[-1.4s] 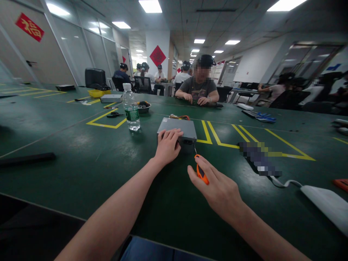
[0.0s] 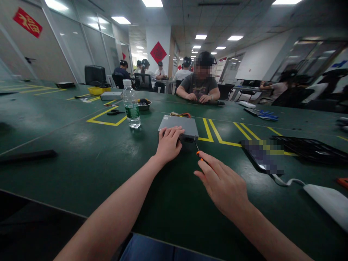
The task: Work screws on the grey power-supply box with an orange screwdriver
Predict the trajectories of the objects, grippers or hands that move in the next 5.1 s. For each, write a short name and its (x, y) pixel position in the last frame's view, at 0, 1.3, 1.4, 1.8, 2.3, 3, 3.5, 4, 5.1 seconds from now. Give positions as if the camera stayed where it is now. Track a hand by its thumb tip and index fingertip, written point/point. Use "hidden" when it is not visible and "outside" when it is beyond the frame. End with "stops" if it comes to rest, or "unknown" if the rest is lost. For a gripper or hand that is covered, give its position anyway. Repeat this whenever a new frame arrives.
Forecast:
orange and black screwdriver: (202, 159) (202, 163) (204, 162) (206, 158) (200, 156) (196, 157) (187, 160) (184, 160) (183, 162)
right hand: (198, 172)/(198, 164) (202, 170)/(195, 168) (201, 169)/(198, 166) (207, 168)/(203, 162) (205, 169)/(198, 164) (200, 168)/(194, 164) (188, 180)/(178, 171) (183, 181)/(177, 166) (179, 187)/(174, 171)

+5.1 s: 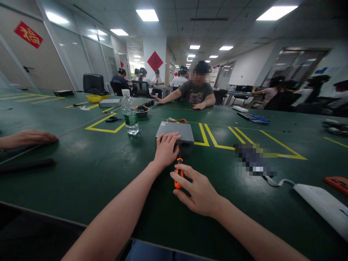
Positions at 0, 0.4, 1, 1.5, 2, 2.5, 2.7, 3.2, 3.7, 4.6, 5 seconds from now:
orange and black screwdriver: (179, 167) (179, 166) (182, 164) (178, 167) (178, 166) (187, 164) (184, 165) (187, 165) (191, 161) stops
right hand: (176, 191)/(172, 176) (176, 188)/(176, 180) (179, 185)/(178, 176) (173, 190)/(173, 181) (174, 188)/(175, 178) (183, 177)/(184, 170) (184, 175)/(183, 174) (189, 176)/(186, 174) (193, 173)/(189, 167) (190, 170)/(187, 164) (191, 170)/(185, 163)

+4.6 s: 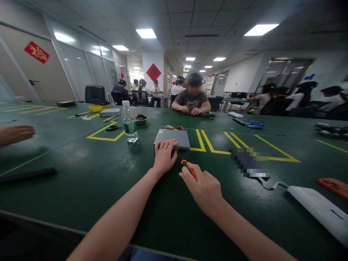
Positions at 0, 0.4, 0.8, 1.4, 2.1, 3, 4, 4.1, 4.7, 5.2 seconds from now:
orange and black screwdriver: (186, 165) (185, 165) (183, 168) (179, 169) (185, 164) (182, 166) (184, 167) (184, 167) (193, 171) (192, 169)
right hand: (186, 174)/(183, 169) (186, 174)/(181, 168) (185, 179)/(175, 172) (178, 183)/(170, 176) (182, 174)/(183, 167) (183, 175)/(181, 170) (184, 174)/(182, 170) (184, 174)/(182, 171) (192, 178)/(188, 175) (192, 176)/(188, 172)

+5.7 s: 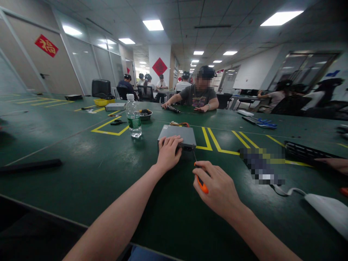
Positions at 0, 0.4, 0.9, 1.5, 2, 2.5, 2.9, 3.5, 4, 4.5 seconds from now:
right hand: (198, 176)/(193, 172) (200, 176)/(195, 169) (201, 178)/(193, 172) (201, 186)/(190, 177) (204, 182)/(195, 174) (199, 183)/(190, 177) (201, 179)/(195, 173) (202, 176)/(200, 171) (202, 176)/(200, 169) (200, 178)/(196, 169)

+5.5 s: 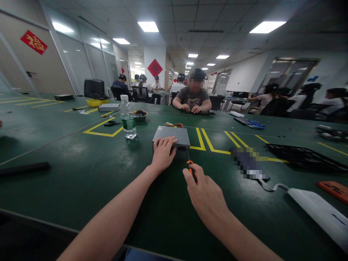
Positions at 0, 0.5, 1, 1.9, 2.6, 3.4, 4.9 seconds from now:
orange and black screwdriver: (191, 167) (192, 167) (192, 169) (193, 168) (184, 167) (183, 164) (184, 162)
right hand: (195, 179)/(186, 171) (194, 179)/(190, 171) (193, 176)/(194, 171) (192, 173)/(195, 169) (182, 172)/(185, 170) (185, 175)/(181, 170) (187, 177)/(177, 169)

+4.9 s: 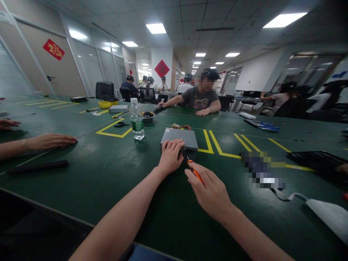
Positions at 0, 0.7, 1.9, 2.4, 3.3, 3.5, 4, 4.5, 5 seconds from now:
orange and black screwdriver: (192, 166) (193, 166) (191, 168) (187, 170) (185, 171) (184, 172) (185, 171) (190, 171) (190, 172)
right hand: (195, 181)/(186, 173) (194, 179)/(188, 173) (188, 184)/(187, 177) (182, 190)/(182, 181) (187, 193)/(180, 180) (182, 194)/(180, 182) (184, 193)/(182, 181) (187, 185)/(187, 179) (190, 181)/(191, 183)

